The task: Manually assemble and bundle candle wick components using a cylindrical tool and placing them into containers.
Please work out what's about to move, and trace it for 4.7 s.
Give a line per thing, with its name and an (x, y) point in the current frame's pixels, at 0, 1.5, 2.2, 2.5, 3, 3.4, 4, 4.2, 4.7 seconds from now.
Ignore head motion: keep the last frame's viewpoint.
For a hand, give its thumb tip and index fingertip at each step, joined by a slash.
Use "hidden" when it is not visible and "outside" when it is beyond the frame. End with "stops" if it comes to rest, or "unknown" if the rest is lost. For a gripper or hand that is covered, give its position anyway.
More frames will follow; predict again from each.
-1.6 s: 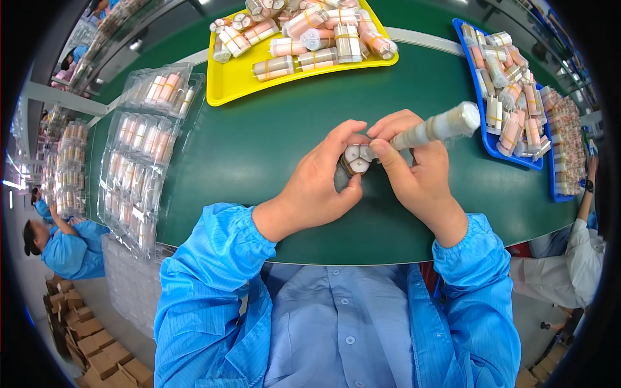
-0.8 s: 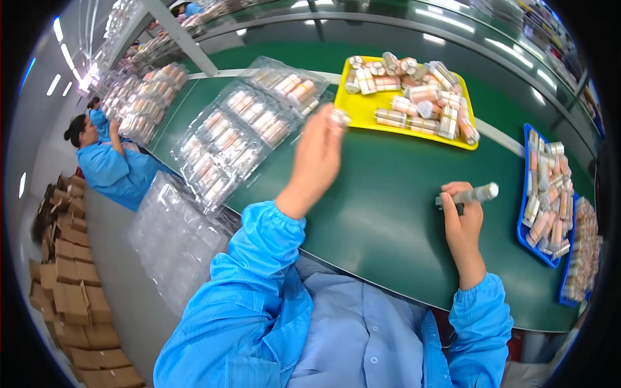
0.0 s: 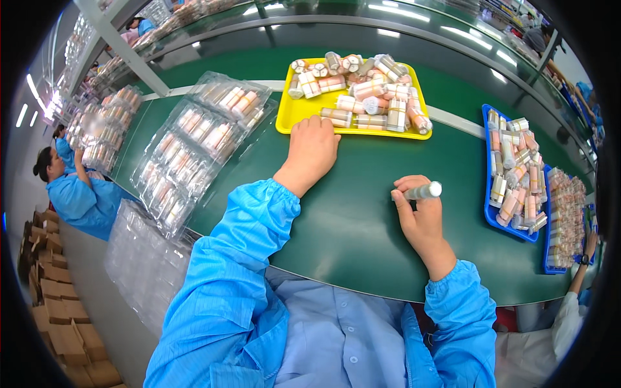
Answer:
tape-wrapped cylindrical tool: (419, 192) (437, 218) (405, 227) (424, 213) (408, 218) (426, 212) (407, 220) (437, 207) (429, 210)
yellow plastic tray: (353, 99) (348, 142) stops
banded candle bundle: (336, 117) (356, 233) (354, 235) (352, 230) (353, 235) (356, 236) (354, 233) (308, 210) (258, 192)
left hand: (337, 136)/(329, 127) (361, 246)/(360, 219) (364, 242)/(360, 220) (354, 241)/(360, 206) (366, 249)/(366, 211) (356, 247)/(363, 215) (359, 244)/(356, 216) (317, 214)/(307, 193) (337, 171)/(338, 137)
right hand: (394, 193)/(402, 191) (388, 219)/(397, 213) (366, 228)/(377, 224) (380, 218)/(386, 214) (364, 226)/(374, 222) (381, 219)/(385, 216) (366, 226)/(373, 222) (397, 206)/(402, 203) (388, 211)/(395, 206)

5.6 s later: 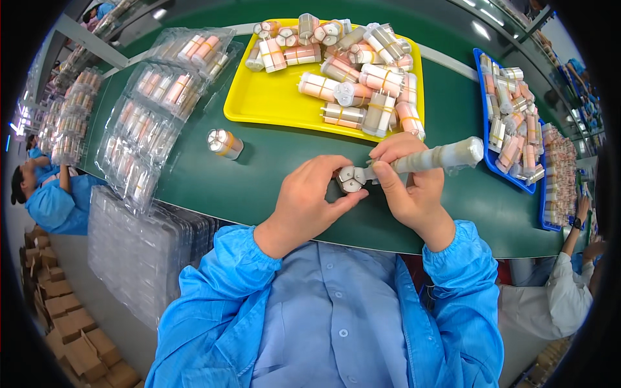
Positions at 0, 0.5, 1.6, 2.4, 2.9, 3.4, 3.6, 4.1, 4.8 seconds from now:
tape-wrapped cylindrical tool: (425, 160) (412, 165) (429, 153) (444, 127) (416, 156) (407, 165) (403, 174) (398, 197) (381, 197)
banded candle bundle: (225, 144) (225, 144) (225, 144) (225, 144) (225, 144) (202, 105) (161, 41) hidden hidden
banded candle bundle: (350, 179) (352, 180) (350, 178) (336, 169) (214, 174) (199, 120) hidden hidden hidden
left hand: (360, 194)/(349, 166) (357, 187)/(349, 163) (351, 195)/(351, 144) (329, 164)/(330, 138) (221, 174)/(205, 151) (208, 113)/(195, 92) (168, 39)/(155, 29) (180, 28)/(172, 28) (201, 26)/(199, 25)
right hand: (373, 165)/(383, 160) (364, 169)/(375, 163) (375, 159)/(381, 156) (402, 129)/(401, 125) (373, 160)/(380, 157) (365, 168)/(375, 167) (360, 174)/(372, 170) (360, 184)/(371, 172) (351, 185)/(365, 172)

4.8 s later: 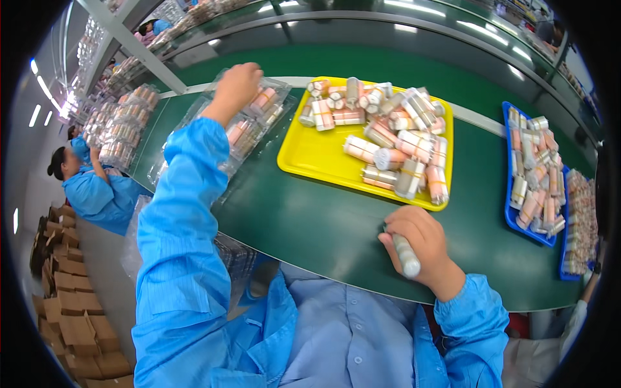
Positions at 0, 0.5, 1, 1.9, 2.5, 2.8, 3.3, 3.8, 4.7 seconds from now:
tape-wrapped cylindrical tool: (404, 251) (412, 222) (447, 212) (427, 230) (432, 225) (423, 240) (439, 217) (424, 238) (466, 200)
banded candle bundle: (361, 148) (345, 154) (364, 226) (369, 236) (370, 236) (370, 235) (371, 235) (371, 235) (280, 188)
left hand: (260, 74)/(257, 71) (339, 159)/(340, 134) (367, 240)/(363, 209) (378, 247)/(377, 221) (371, 248)/(375, 205) (370, 238)/(371, 197) (370, 248)/(376, 202) (378, 246)/(374, 201) (287, 187)/(273, 164)
right hand: (381, 239)/(393, 229) (388, 222)/(400, 215) (402, 217)/(409, 213) (379, 232)/(389, 230) (386, 229)/(394, 224) (381, 231)/(388, 228) (390, 223)/(396, 218) (381, 229)/(389, 228) (424, 200)/(427, 195)

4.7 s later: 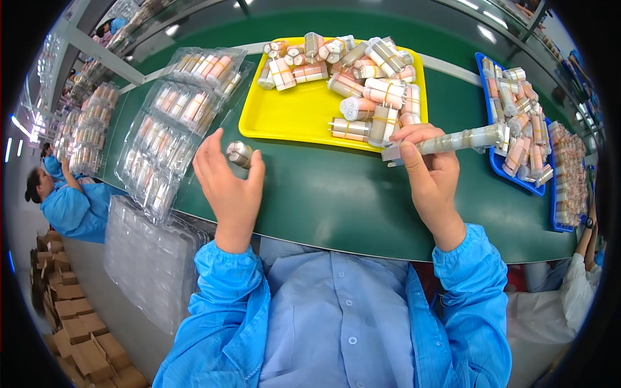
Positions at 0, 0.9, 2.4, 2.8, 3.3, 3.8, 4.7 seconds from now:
tape-wrapped cylindrical tool: (448, 143) (415, 172) (417, 173) (408, 177) (419, 169) (411, 169) (421, 153)
banded candle bundle: (357, 108) (352, 184) (350, 194) (349, 193) (349, 191) (349, 190) (286, 195)
left hand: (251, 153)/(232, 131) (352, 194)/(349, 162) (351, 209)/(349, 160) (357, 200)/(346, 154) (351, 208)/(348, 157) (352, 204)/(343, 162) (272, 199)/(273, 161)
right hand: (402, 146)/(405, 140) (371, 172)/(379, 167) (366, 182)/(374, 176) (360, 183)/(368, 177) (367, 178)/(373, 171) (366, 176)/(373, 169) (379, 162)/(384, 156)

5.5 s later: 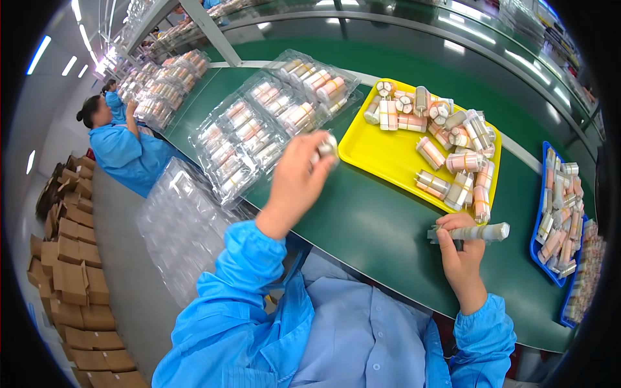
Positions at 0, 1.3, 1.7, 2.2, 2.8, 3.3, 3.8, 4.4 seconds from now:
tape-wrapped cylindrical tool: (471, 233) (461, 249) (438, 251) (440, 241) (479, 244) (474, 240) (480, 236) (486, 234)
banded candle bundle: (433, 185) (433, 185) (433, 185) (418, 176) (418, 238) (418, 237) (423, 237) (423, 238)
left hand: (330, 159)/(326, 135) (247, 80)/(252, 67) (378, 120)/(386, 113) (410, 182)/(410, 162) (420, 250)/(425, 226) (417, 247)/(426, 215) (416, 252)/(433, 212) (416, 252)/(433, 213)
right hand: (438, 230)/(446, 227) (430, 239)/(440, 235) (418, 242)/(430, 237) (423, 236)/(434, 230) (435, 236)/(447, 232) (433, 235)/(443, 233) (438, 232)/(446, 229) (445, 230)/(451, 228)

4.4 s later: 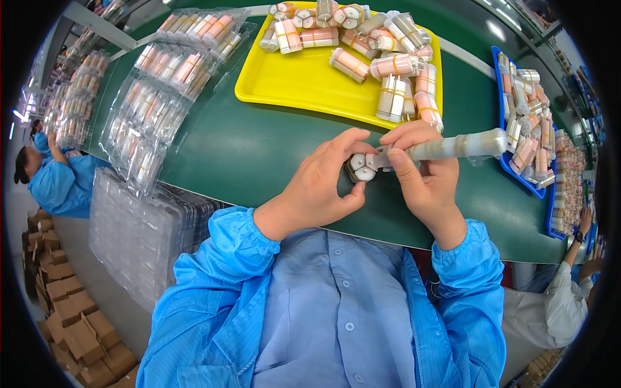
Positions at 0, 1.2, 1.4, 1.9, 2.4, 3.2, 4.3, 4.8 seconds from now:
tape-wrapped cylindrical tool: (443, 148) (483, 129) (473, 126) (462, 154) (432, 167) (435, 165) (461, 139) (461, 131)
banded candle bundle: (361, 167) (235, 116) stops
banded candle bundle: (391, 98) (391, 98) (389, 97) (364, 169) (363, 172) (362, 172) (356, 165) (346, 157)
left hand: (360, 184)/(367, 134) (368, 100)/(358, 75) (393, 99)/(374, 70) (371, 181)/(365, 153) (375, 183)/(367, 157) (366, 188)/(370, 139) (361, 177)/(354, 140) (343, 148)/(347, 127)
right hand: (387, 152)/(395, 148) (440, 118)/(442, 113) (429, 116)/(431, 115) (404, 152)/(413, 146) (379, 163)/(390, 164) (376, 162)/(388, 157) (410, 134)/(415, 127) (411, 130)/(415, 124)

